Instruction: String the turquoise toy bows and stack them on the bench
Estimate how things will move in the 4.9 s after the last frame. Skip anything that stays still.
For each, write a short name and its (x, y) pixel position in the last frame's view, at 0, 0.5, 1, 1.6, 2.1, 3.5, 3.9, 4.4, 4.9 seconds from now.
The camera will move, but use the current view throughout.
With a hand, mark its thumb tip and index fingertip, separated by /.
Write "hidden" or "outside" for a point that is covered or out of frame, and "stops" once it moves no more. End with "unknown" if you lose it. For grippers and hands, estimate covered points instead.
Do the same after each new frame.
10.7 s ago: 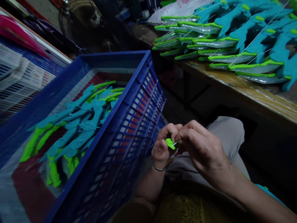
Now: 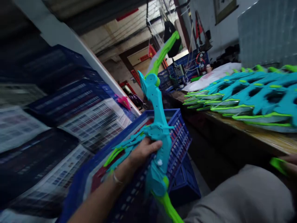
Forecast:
turquoise toy bow with green limbs: (159, 131) (249, 155) (243, 148) (242, 147) (246, 152) (228, 128) (241, 141) (248, 149) (255, 158)
small green plastic cap: hidden (279, 163) (248, 151) (244, 152) (250, 156) hidden hidden hidden hidden
small green plastic cap: hidden hidden hidden hidden hidden hidden (288, 143) (255, 152) (267, 163)
left hand: (164, 144)/(166, 140) (262, 172)/(254, 155) (256, 161)/(254, 151) (249, 154)/(258, 153) (254, 160)/(265, 161) (231, 126)/(227, 128) (243, 141)/(237, 138) (249, 151)/(247, 145) (263, 161)/(248, 153)

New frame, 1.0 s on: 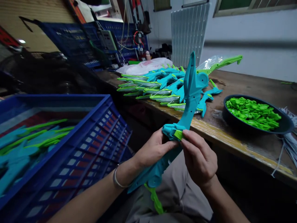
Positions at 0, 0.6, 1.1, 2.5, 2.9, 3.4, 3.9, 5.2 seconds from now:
turquoise toy bow with green limbs: (174, 132) (174, 132) (177, 135) (164, 116) (173, 126) (178, 132) (181, 137) (184, 135)
small green plastic cap: hidden hidden hidden hidden (197, 122) (182, 133) (187, 139) (186, 135)
left hand: (183, 141)/(181, 132) (179, 137)/(183, 133) (182, 141)/(187, 138) (167, 114)/(164, 116) (174, 126)/(170, 124) (178, 133)/(176, 128) (185, 138)/(177, 134) (191, 143)/(185, 139)
right hand: (185, 146)/(179, 141) (183, 150)/(175, 143) (180, 139)/(183, 131) (244, 111)/(244, 111) (200, 121)/(201, 119) (186, 134)/(184, 131) (187, 143)/(185, 136) (248, 160)/(247, 168)

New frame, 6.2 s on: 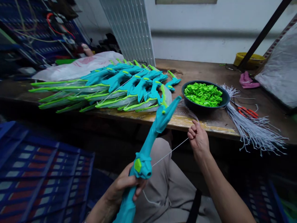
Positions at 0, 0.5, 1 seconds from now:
turquoise toy bow with green limbs: (142, 166) hidden outside
small green plastic cap: (138, 165) hidden outside
white bowstring: (171, 152) (176, 144) (182, 136)
left hand: (142, 178)/(148, 174) outside (61, 200)/(54, 188)

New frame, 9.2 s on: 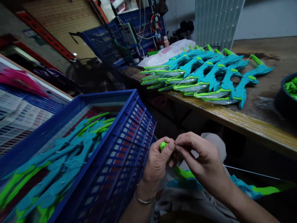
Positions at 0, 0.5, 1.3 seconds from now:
white bowstring: (232, 167) (227, 164) (224, 163)
right hand: (178, 146)/(177, 151) (178, 144)/(172, 147) (171, 148)/(171, 147)

